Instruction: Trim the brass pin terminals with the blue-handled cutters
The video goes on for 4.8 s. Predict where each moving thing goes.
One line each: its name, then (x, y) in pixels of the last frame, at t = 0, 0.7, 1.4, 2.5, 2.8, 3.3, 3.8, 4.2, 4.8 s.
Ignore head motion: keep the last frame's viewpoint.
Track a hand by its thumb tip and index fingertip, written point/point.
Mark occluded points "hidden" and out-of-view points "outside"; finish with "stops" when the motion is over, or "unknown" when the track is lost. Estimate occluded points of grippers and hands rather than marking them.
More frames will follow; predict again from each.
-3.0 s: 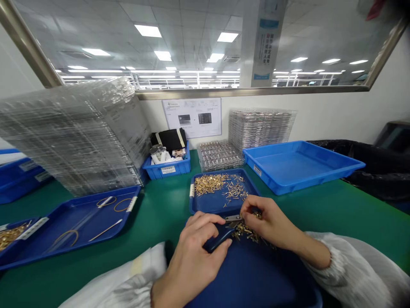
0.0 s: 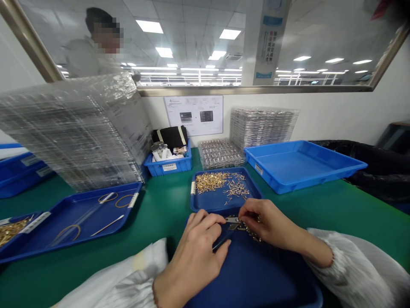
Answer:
brass pin terminal: (239, 219) (246, 225) hidden hidden hidden hidden hidden hidden hidden
brass pin terminal: hidden hidden hidden (238, 218) (235, 215) (239, 220) (244, 214) (245, 224) hidden
right hand: (246, 218)/(241, 223) (254, 223)/(250, 226) (254, 203)/(247, 195) (246, 215)/(237, 219) (246, 217)/(232, 214) (247, 218)/(241, 223) (249, 213)/(251, 219) (253, 224)/(250, 227) (256, 202)/(248, 198)

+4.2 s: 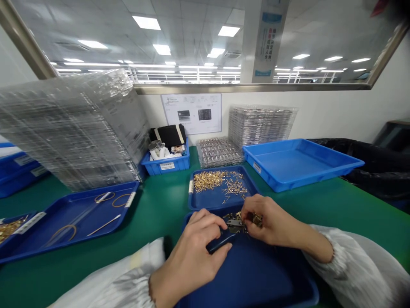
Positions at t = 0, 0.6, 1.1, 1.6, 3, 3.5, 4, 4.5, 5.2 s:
blue-handled cutters: (225, 234) (222, 230) (219, 227) (219, 228) (225, 228) (227, 237) (220, 229) (222, 231) (224, 235)
brass pin terminal: hidden hidden hidden (239, 212) (243, 212) (244, 225) hidden hidden hidden
left hand: (227, 242)/(221, 249) (223, 237)/(217, 245) (221, 233)/(213, 243) (221, 234)/(214, 244) (227, 236)/(222, 245) (227, 245)/(224, 252) (223, 235)/(217, 244) (224, 238)/(216, 245) (225, 239)/(219, 246)
right hand: (250, 223)/(247, 226) (253, 200)/(246, 196) (254, 223)/(247, 222) (244, 211)/(243, 216) (248, 211)/(251, 218) (251, 227)/(251, 230) (252, 200)/(245, 199) (249, 215)/(244, 221) (245, 217)/(241, 223)

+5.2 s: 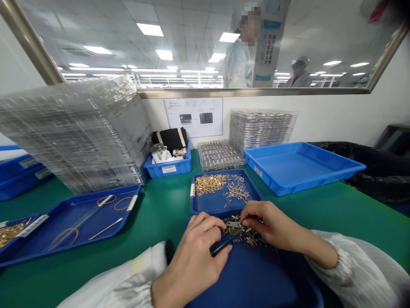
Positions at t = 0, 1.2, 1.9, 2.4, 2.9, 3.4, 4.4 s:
blue-handled cutters: (226, 240) (227, 241) (225, 236) (220, 230) (223, 235) (218, 230) (224, 237)
left hand: (227, 243)/(220, 250) (224, 246)/(226, 252) (225, 242)/(218, 252) (220, 235)/(212, 244) (222, 241)/(215, 249) (219, 235)/(212, 243) (226, 242)/(220, 250)
right hand: (246, 221)/(243, 227) (250, 228)/(250, 232) (243, 223)/(245, 227) (252, 225)/(249, 229) (250, 221)/(245, 225) (245, 223)/(245, 230) (247, 223)/(242, 229)

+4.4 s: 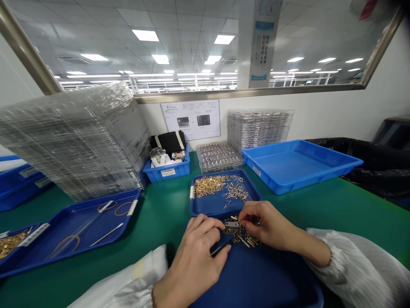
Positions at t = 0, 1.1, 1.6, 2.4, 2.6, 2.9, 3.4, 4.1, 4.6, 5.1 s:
blue-handled cutters: (224, 238) (225, 234) (228, 239) (215, 224) (216, 226) (220, 232) (222, 235) (223, 236) (223, 235) (225, 231)
brass pin terminal: hidden hidden hidden hidden hidden (243, 216) (238, 220) (237, 221) (237, 221) (242, 216)
left hand: (226, 243)/(220, 251) (226, 239)/(219, 249) (227, 245)/(227, 251) (215, 229)/(209, 240) (216, 232)/(210, 241) (222, 239)/(214, 248) (225, 242)/(217, 252) (225, 241)/(220, 250) (226, 241)/(221, 251) (227, 238)/(219, 247)
right hand: (247, 223)/(242, 229) (246, 216)/(246, 221) (248, 227)/(248, 231) (240, 229)/(237, 235) (245, 225)/(242, 229) (248, 221)/(252, 224) (242, 219)/(239, 222) (244, 221)/(240, 225) (244, 222)/(241, 227) (244, 214)/(247, 220)

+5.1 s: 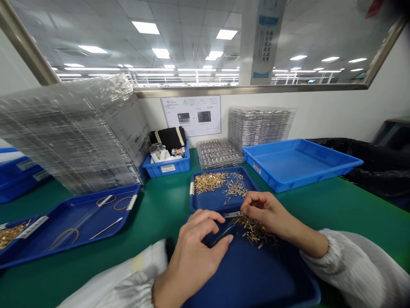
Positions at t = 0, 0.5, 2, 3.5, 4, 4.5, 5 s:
blue-handled cutters: (225, 227) (226, 235) (221, 230) (224, 231) (224, 228) (227, 235) (221, 228)
brass pin terminal: (242, 212) (241, 224) hidden hidden hidden hidden hidden
brass pin terminal: hidden hidden (240, 213) (237, 217) (240, 213) (242, 222) hidden
left hand: (226, 234)/(219, 243) (227, 242)/(226, 248) (222, 235)/(214, 245) (225, 237)/(221, 246) (226, 234)/(219, 245) (226, 241)/(227, 246) (222, 234)/(216, 244)
right hand: (244, 211)/(247, 216) (247, 225)/(247, 228) (244, 211)/(243, 215) (245, 219)/(240, 224) (245, 212)/(245, 217) (248, 223)/(247, 226) (253, 210)/(248, 211)

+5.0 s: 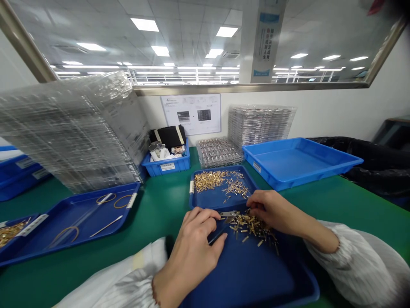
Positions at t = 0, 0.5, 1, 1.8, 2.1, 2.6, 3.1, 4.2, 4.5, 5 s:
blue-handled cutters: (220, 226) (224, 231) (223, 231) (224, 226) (226, 234) (221, 225) (218, 224) (222, 229) (223, 229) (225, 223)
brass pin terminal: hidden hidden hidden hidden hidden hidden hidden (236, 213) (238, 216) (243, 208)
left hand: (221, 232)/(215, 242) (225, 239)/(220, 247) (224, 236)/(220, 245) (227, 234)/(218, 242) (228, 241)/(224, 247) (222, 232)/(215, 240) (220, 230)/(213, 238) (224, 235)/(220, 244) (224, 235)/(219, 244) (226, 231)/(218, 241)
right hand: (252, 209)/(247, 209) (244, 213)/(242, 220) (245, 215)/(241, 221) (245, 211)/(248, 216) (249, 222)/(247, 224) (248, 201)/(243, 199) (248, 211)/(249, 218) (243, 213)/(238, 218) (245, 216)/(240, 220) (245, 208)/(247, 213)

